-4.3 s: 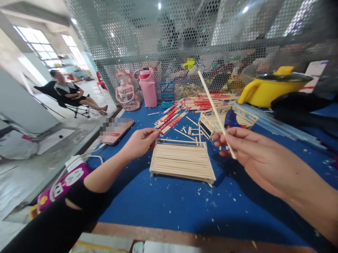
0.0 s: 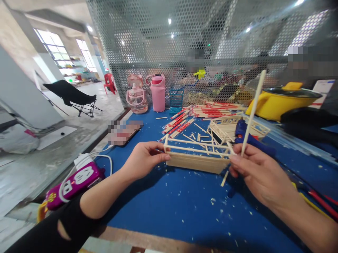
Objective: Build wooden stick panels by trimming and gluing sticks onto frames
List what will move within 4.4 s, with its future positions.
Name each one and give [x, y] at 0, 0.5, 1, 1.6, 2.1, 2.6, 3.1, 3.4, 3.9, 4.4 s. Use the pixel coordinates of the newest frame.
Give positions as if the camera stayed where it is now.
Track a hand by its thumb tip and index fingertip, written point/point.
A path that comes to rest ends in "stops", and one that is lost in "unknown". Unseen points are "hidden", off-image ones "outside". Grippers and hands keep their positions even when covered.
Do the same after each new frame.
slatted wooden stick panel: [198, 157] [197, 156] [197, 156] [198, 157] [196, 156] [196, 156] [194, 157] [189, 155] [189, 161] [189, 161]
long wooden stick: [253, 115] [242, 120] [237, 119] [242, 121] [244, 121] [244, 121] [294, 100] outside [244, 231] [196, 194]
left hand: [172, 157]/[171, 153] [170, 154]/[171, 153] [171, 154]/[171, 154] [171, 154]/[172, 156] [170, 155]/[171, 153] [172, 162]/[173, 161] [173, 166]/[174, 160] [172, 161]/[168, 160] [200, 199]/[195, 185] [184, 186]/[183, 180]
right hand: [229, 154]/[231, 152] [220, 157]/[221, 159] [220, 156]/[221, 161] [220, 156]/[222, 160] [221, 157]/[227, 160] [221, 156]/[227, 159] [258, 148]/[263, 141] outside outside [254, 225]/[236, 218]

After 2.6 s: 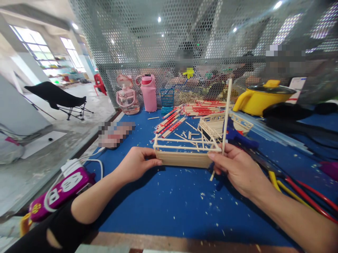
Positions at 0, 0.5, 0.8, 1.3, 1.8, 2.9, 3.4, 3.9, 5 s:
slatted wooden stick panel: [186, 154] [184, 155] [179, 153] [177, 159] [177, 159] [185, 173] [185, 172] [186, 172] [182, 173]
long wooden stick: [227, 118] [266, 97] outside [228, 220] [184, 190] [187, 152] [186, 155] [186, 155] [182, 157]
left hand: [163, 161]/[164, 160] [163, 165]/[165, 159] [161, 160]/[159, 159] [186, 194]/[184, 182] [172, 183]/[172, 178] [157, 150]/[154, 143] [155, 151]/[153, 144] [157, 151]/[153, 144] [156, 155]/[152, 143]
right hand: [208, 152]/[214, 155] [239, 142]/[243, 136] [335, 206]/[320, 198] outside [235, 214]/[221, 209] [217, 159]/[208, 156] unknown

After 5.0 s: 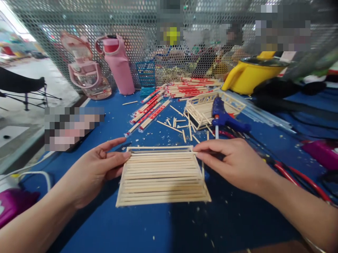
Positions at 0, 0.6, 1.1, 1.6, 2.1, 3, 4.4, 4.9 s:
slatted wooden stick panel: [163, 176] [153, 175] stops
long wooden stick: [164, 153] [162, 146] outside outside outside [210, 246] hidden hidden
scissors with red and yellow handles: [288, 176] [288, 176] [288, 176] [273, 176] [279, 183] outside outside outside
left hand: [128, 155]/[125, 138] [118, 146]/[112, 133] outside outside outside outside unknown
right hand: [198, 152]/[192, 154] [209, 143]/[202, 148] outside [284, 182]/[272, 168] [313, 207]/[279, 166] outside unknown

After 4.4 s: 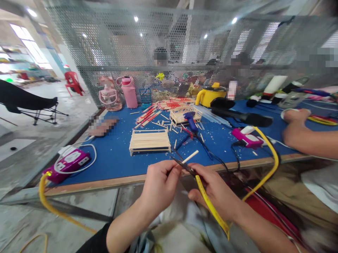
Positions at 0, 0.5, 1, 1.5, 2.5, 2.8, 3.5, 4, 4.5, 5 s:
long wooden stick: [181, 164] [182, 164] [178, 161] [155, 147] [156, 176] [162, 177] [149, 128] [164, 115] stops
scissors with red and yellow handles: [203, 188] [206, 188] [199, 187] [234, 178] [220, 138] stops
left hand: [180, 166]/[184, 176] [181, 166]/[185, 177] [178, 163]/[180, 173] [155, 149]/[157, 153] [174, 176]/[173, 183] [177, 174]/[177, 184] [160, 130]/[168, 129] [132, 120]/[133, 120] [132, 125]/[127, 130] [142, 128]/[139, 124]
right hand: [186, 194]/[185, 172] [188, 188]/[185, 176] [186, 185]/[186, 177] [212, 169]/[210, 163] [181, 172]/[187, 186] [178, 173]/[184, 187] [166, 128]/[164, 134] [173, 121]/[176, 129] [174, 124]/[177, 133] [175, 123]/[172, 123]

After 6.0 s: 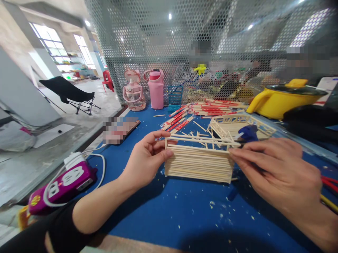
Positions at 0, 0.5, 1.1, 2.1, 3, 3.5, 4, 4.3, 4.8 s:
slatted wooden stick panel: [199, 160] [198, 161] [194, 159] [191, 159] [194, 157] [182, 157] stops
long wooden stick: [203, 141] [202, 141] [197, 140] [194, 141] [196, 139] [221, 126] [170, 238] outside outside
scissors with red and yellow handles: [329, 191] [329, 191] [329, 191] [329, 191] [329, 191] [329, 191] [329, 191] [329, 191] [313, 190]
left hand: [175, 150]/[170, 136] [174, 147]/[171, 136] [177, 148]/[168, 137] [172, 147]/[159, 133] [172, 150]/[164, 129] [166, 144]/[154, 131] outside/[248, 234] outside outside
right hand: [236, 155]/[230, 153] [235, 154]/[228, 151] [235, 150]/[234, 146] [231, 149]/[230, 149] [233, 148]/[228, 146] [259, 131]/[252, 135] outside/[243, 245] [322, 225]/[296, 203] [318, 195]/[328, 186]

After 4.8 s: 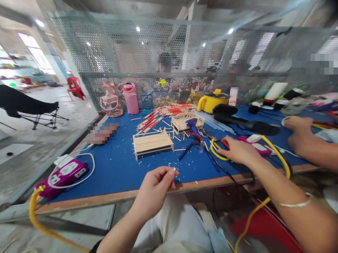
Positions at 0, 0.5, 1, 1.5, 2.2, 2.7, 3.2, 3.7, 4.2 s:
long wooden stick: [172, 171] [174, 169] [173, 168] [178, 172] [182, 183] [177, 175] [171, 145] [170, 126] [171, 122]
scissors with red and yellow handles: [219, 147] [245, 170] [203, 195] [201, 190] [203, 197] [236, 163] [232, 148] stops
left hand: [176, 169]/[179, 176] [177, 167]/[180, 175] [178, 167]/[180, 179] [177, 176]/[180, 189] [184, 185]/[189, 191] [173, 175]/[182, 166] [168, 147]/[175, 140] [136, 130]/[133, 134] [143, 131]/[139, 126]
right hand: [218, 147]/[222, 143] [233, 172]/[227, 159] [189, 208]/[187, 172] [184, 201]/[193, 176] [187, 195]/[196, 194] [225, 155]/[239, 163] [179, 142]/[174, 146] [176, 139]/[179, 142] [182, 127]/[182, 128]

